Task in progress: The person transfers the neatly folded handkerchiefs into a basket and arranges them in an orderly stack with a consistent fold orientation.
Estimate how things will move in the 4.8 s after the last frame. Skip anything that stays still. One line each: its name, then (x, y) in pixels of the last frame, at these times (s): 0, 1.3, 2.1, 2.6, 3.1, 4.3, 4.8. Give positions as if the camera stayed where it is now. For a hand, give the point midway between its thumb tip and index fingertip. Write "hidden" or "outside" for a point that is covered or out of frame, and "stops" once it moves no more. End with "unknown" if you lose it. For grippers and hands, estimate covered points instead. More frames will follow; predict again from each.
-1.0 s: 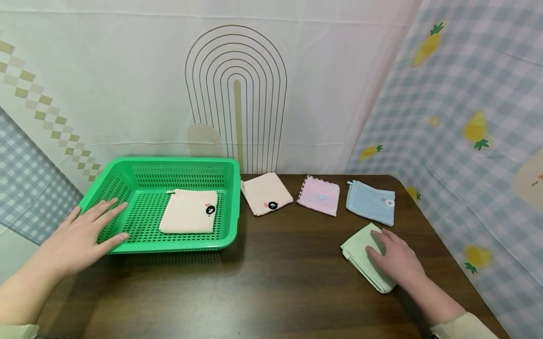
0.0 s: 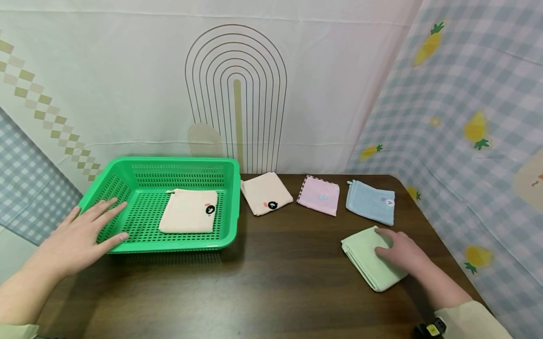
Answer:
light green folded handkerchief: (374, 257) (375, 255) (374, 252) (373, 250) (373, 250) (374, 243) (369, 237)
right hand: (377, 238) (389, 245) (386, 243) (383, 231) (381, 233) (382, 227) (379, 222)

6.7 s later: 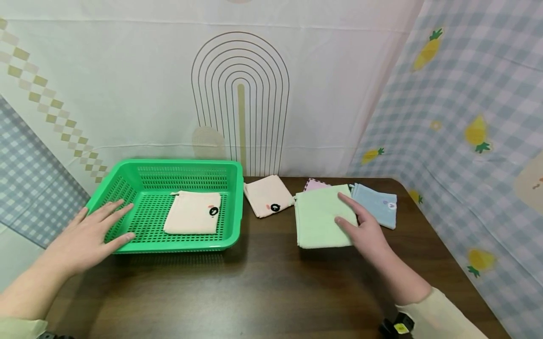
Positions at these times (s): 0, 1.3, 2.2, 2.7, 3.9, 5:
light green folded handkerchief: (326, 218) (294, 214) (277, 210) (265, 207) (237, 203) (217, 201)
right hand: (338, 203) (308, 201) (292, 196) (282, 193) (253, 192) (230, 190)

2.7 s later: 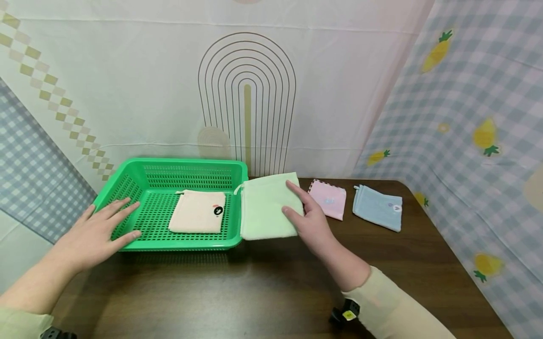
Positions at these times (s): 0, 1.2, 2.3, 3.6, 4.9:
light green folded handkerchief: (270, 207) (242, 203) (222, 201) (205, 200) (195, 202)
right hand: (286, 194) (258, 193) (235, 190) (217, 186) (204, 184)

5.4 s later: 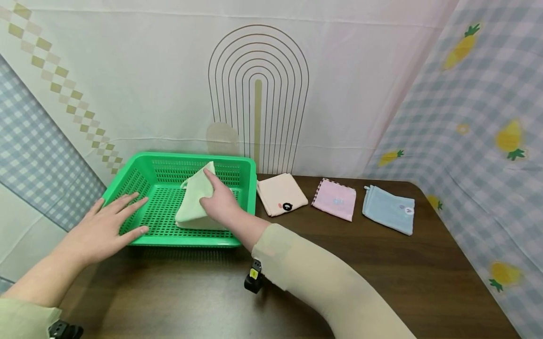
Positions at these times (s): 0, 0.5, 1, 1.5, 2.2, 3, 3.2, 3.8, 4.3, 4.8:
right hand: (206, 183) (203, 186) (205, 188) (209, 191) (211, 191) (210, 187) (207, 186) (198, 186) (197, 196) (200, 204)

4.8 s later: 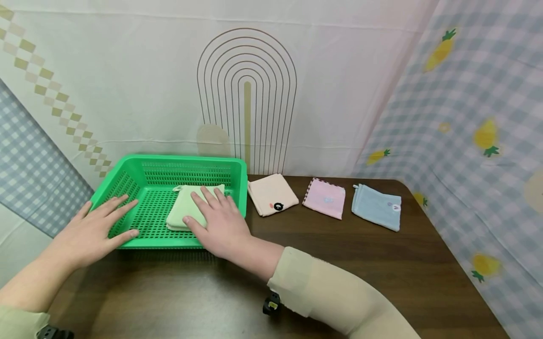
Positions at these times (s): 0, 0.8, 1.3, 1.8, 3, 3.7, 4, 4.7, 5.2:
right hand: (191, 205) (216, 214) (235, 219) (252, 225) (267, 217) (274, 207) (276, 203) (280, 194) (281, 190)

